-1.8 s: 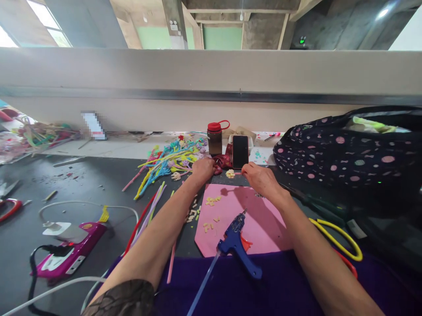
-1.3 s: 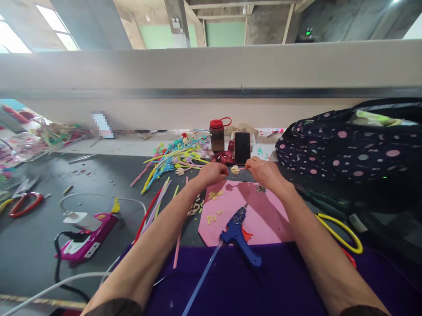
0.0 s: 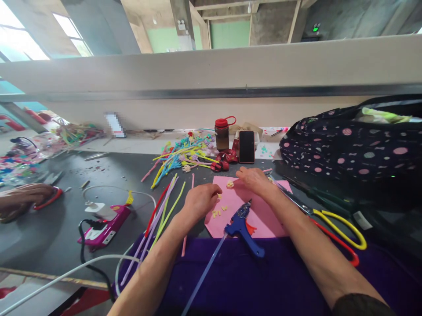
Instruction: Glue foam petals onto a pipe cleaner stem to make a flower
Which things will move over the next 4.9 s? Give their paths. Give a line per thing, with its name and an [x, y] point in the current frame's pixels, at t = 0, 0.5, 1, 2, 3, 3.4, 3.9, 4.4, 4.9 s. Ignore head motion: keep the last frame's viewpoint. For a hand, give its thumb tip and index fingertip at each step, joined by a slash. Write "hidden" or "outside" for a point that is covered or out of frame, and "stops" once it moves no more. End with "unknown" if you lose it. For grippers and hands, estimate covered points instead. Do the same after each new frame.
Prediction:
cream foam flower on a pink stem: [235, 183] [240, 181] [243, 178] stops
small cluster of silvery craft pieces: [265, 185] [265, 185] [269, 176] [276, 172] [268, 171] [263, 175] [270, 167] [266, 161] [263, 165]
right hand: [242, 178]/[241, 179] [260, 177]/[256, 178] [270, 174]/[268, 176] [287, 173]/[284, 175] [274, 175]/[271, 176] [264, 177]/[264, 173] [274, 168]/[274, 164] [276, 163]/[277, 159] [267, 169]/[267, 166]

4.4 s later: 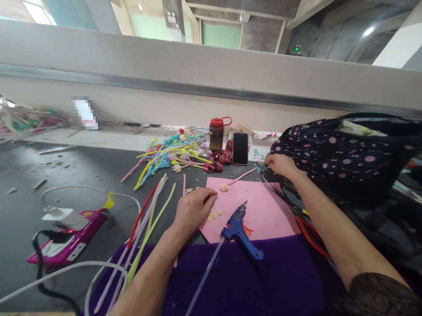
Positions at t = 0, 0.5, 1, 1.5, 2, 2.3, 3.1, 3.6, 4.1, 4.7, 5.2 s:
long pink pipe cleaner: [184, 187] [184, 187] [184, 187] [184, 187] [184, 187] [184, 187] [184, 187] [184, 187] [177, 220] [185, 222] [180, 226]
left hand: [215, 198]/[217, 197] [215, 198]/[217, 198] [211, 194]/[213, 193] [197, 184]/[195, 194] [185, 181]/[186, 172] [177, 180]/[176, 170] [179, 190]/[181, 182] [177, 198]/[178, 197] [178, 197]/[179, 200] [191, 197]/[190, 190] [202, 200]/[202, 198]
right hand: [269, 166]/[269, 163] [260, 172]/[259, 168] [268, 160]/[269, 162] [264, 173]/[264, 176] [235, 209]/[228, 212] [218, 228]/[218, 230] [207, 225]/[207, 223] [212, 216]/[209, 216] [222, 204]/[217, 203] [228, 195]/[224, 194] [222, 194]/[217, 191]

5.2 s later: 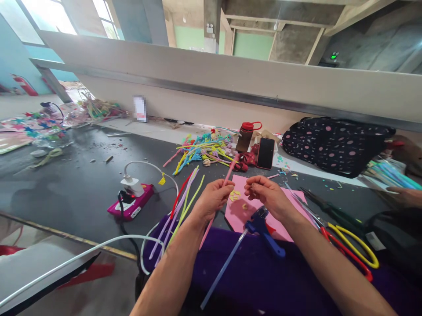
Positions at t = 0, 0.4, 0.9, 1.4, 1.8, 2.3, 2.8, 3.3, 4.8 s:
long pink pipe cleaner: [217, 205] [230, 208] [249, 210] [260, 232] [226, 237] [236, 228] [245, 193] [244, 196] [250, 204]
left hand: [236, 188]/[234, 187] [245, 196]/[251, 212] [256, 205]/[263, 224] [244, 190]/[246, 192] [251, 193]/[252, 203] [254, 193]/[252, 198] [244, 189]/[243, 191] [243, 194]/[245, 192] [243, 194]/[243, 182]
right hand: [253, 186]/[249, 183] [265, 176]/[260, 175] [265, 174]/[261, 172] [277, 173]/[272, 179] [257, 185]/[254, 186] [261, 194]/[255, 194] [261, 196]/[256, 197] [247, 201]/[239, 189] [248, 204]/[244, 190]

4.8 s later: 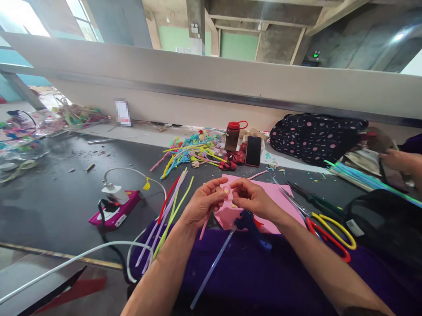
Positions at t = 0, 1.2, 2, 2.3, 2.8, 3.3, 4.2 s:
long pink pipe cleaner: [214, 204] [237, 199] [235, 202] [236, 197] [234, 195] [218, 222] [224, 222]
left hand: [227, 194]/[228, 182] [237, 202]/[237, 203] [235, 206]/[235, 206] [237, 204]/[234, 201] [237, 197]/[233, 197] [234, 194]/[230, 196] [241, 208]/[236, 208]
right hand: [233, 203]/[229, 190] [236, 198]/[239, 197] [239, 203]/[243, 202] [238, 199]/[241, 198] [240, 197]/[240, 198] [240, 193]/[230, 192] [249, 181]/[249, 178]

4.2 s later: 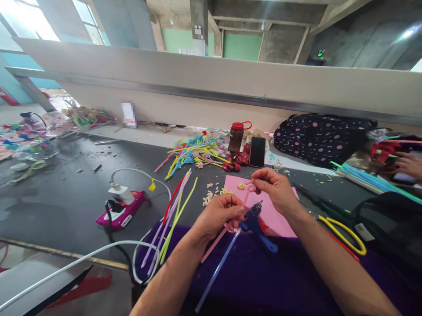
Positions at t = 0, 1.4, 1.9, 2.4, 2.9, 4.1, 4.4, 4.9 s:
long pink pipe cleaner: [229, 224] [231, 252] [230, 248] [229, 243] [223, 240] [237, 199] [236, 195] [236, 196]
left hand: [246, 210]/[241, 210] [241, 205]/[239, 205] [239, 211]/[239, 204] [238, 205]/[236, 197] [238, 203]/[235, 193] [238, 203]/[239, 205] [237, 198]/[239, 193] [236, 196]/[234, 199]
right hand: [254, 183]/[254, 179] [241, 197]/[238, 197] [241, 198]/[236, 199] [245, 193]/[240, 191] [241, 203]/[233, 200] [241, 199]/[240, 203] [240, 195]/[237, 199] [239, 196]/[237, 195]

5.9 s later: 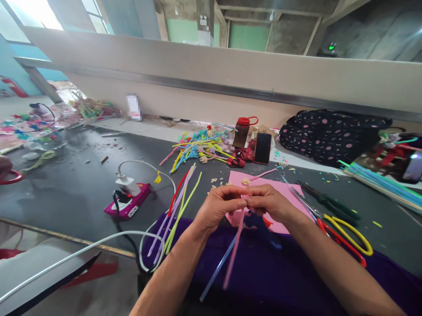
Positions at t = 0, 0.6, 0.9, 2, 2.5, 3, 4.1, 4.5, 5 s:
long pink pipe cleaner: [237, 241] [207, 245] [244, 246] [242, 240] [217, 227] [243, 196] [222, 222] [244, 199] [238, 192]
left hand: [246, 202]/[246, 194] [242, 199]/[240, 201] [238, 191]/[237, 197] [241, 192]/[240, 194] [243, 198]/[241, 199] [244, 200]/[244, 201] [246, 199]/[243, 205] [247, 200]/[244, 201] [237, 191]/[235, 193]
right hand: [245, 202]/[248, 208] [242, 203]/[243, 211] [244, 200]/[241, 192] [244, 198]/[239, 196] [246, 201]/[241, 199] [245, 199]/[245, 198] [250, 195]/[249, 194] [243, 190]/[247, 197] [241, 197]/[239, 200]

